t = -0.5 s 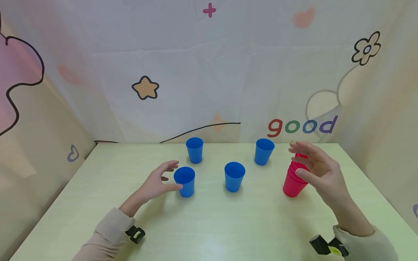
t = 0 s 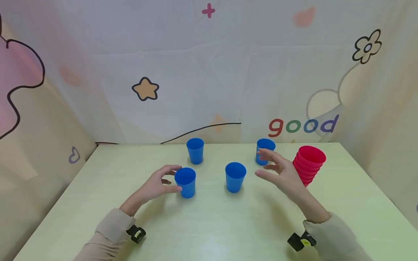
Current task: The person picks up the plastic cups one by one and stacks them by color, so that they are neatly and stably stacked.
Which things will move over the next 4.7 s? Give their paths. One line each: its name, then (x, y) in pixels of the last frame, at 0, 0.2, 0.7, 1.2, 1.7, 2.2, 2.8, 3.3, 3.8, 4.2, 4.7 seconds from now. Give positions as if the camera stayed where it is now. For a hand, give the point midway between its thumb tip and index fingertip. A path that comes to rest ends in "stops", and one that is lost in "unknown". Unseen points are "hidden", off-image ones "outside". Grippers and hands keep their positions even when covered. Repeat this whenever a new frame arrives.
blue plastic cup: (235, 177) (235, 177) (235, 177) (234, 177) (235, 179) (231, 176) (223, 171) (212, 166) (201, 163) (195, 162) (190, 166)
right hand: (256, 158) (247, 162) (238, 168) (237, 168) (237, 169) (234, 166) (226, 161) (216, 156) (207, 153) (201, 153) (197, 157)

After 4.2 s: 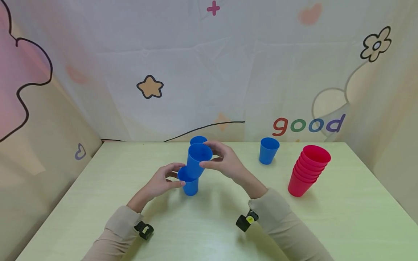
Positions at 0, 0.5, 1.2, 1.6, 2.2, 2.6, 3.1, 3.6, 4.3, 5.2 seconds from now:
blue plastic cup: (198, 160) (194, 164) (190, 168) (189, 171) stops
right hand: (205, 151) (201, 155) (196, 162) (194, 164) (195, 167) (200, 163) (208, 151) (206, 144) (204, 141) (203, 141)

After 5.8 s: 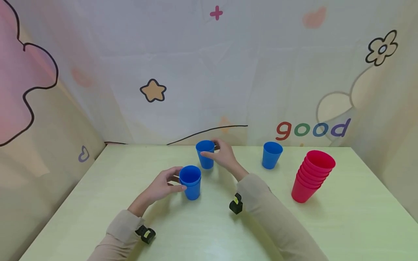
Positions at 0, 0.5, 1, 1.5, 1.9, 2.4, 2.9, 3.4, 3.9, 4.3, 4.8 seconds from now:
blue plastic cup: (206, 154) (210, 155) (213, 158) (213, 160) (213, 160) (210, 159) (203, 155) (199, 155) (195, 159) (194, 162) (192, 165)
right hand: (208, 145) (213, 146) (215, 147) (216, 149) (216, 149) (214, 148) (208, 145) (204, 146) (202, 148) (201, 151) (199, 157)

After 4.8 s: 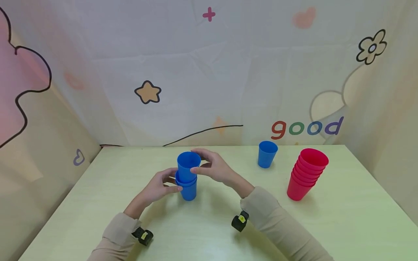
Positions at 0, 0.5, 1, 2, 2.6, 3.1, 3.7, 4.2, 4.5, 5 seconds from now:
right hand: (194, 157) (193, 162) (192, 166) (203, 163) (224, 155) (244, 142) (257, 138) (258, 140) (260, 142) (260, 144)

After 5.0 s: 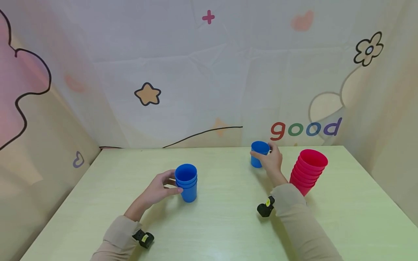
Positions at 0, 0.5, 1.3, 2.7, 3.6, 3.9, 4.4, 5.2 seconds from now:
blue plastic cup: (259, 154) (259, 155) (254, 157) (227, 161) (215, 157) (208, 156) (196, 155) (186, 161)
left hand: (187, 178) (188, 177) (187, 177) (184, 174) (184, 169) stops
right hand: (259, 145) (259, 146) (254, 146) (229, 148) (218, 146) (212, 144) (200, 144) (191, 152)

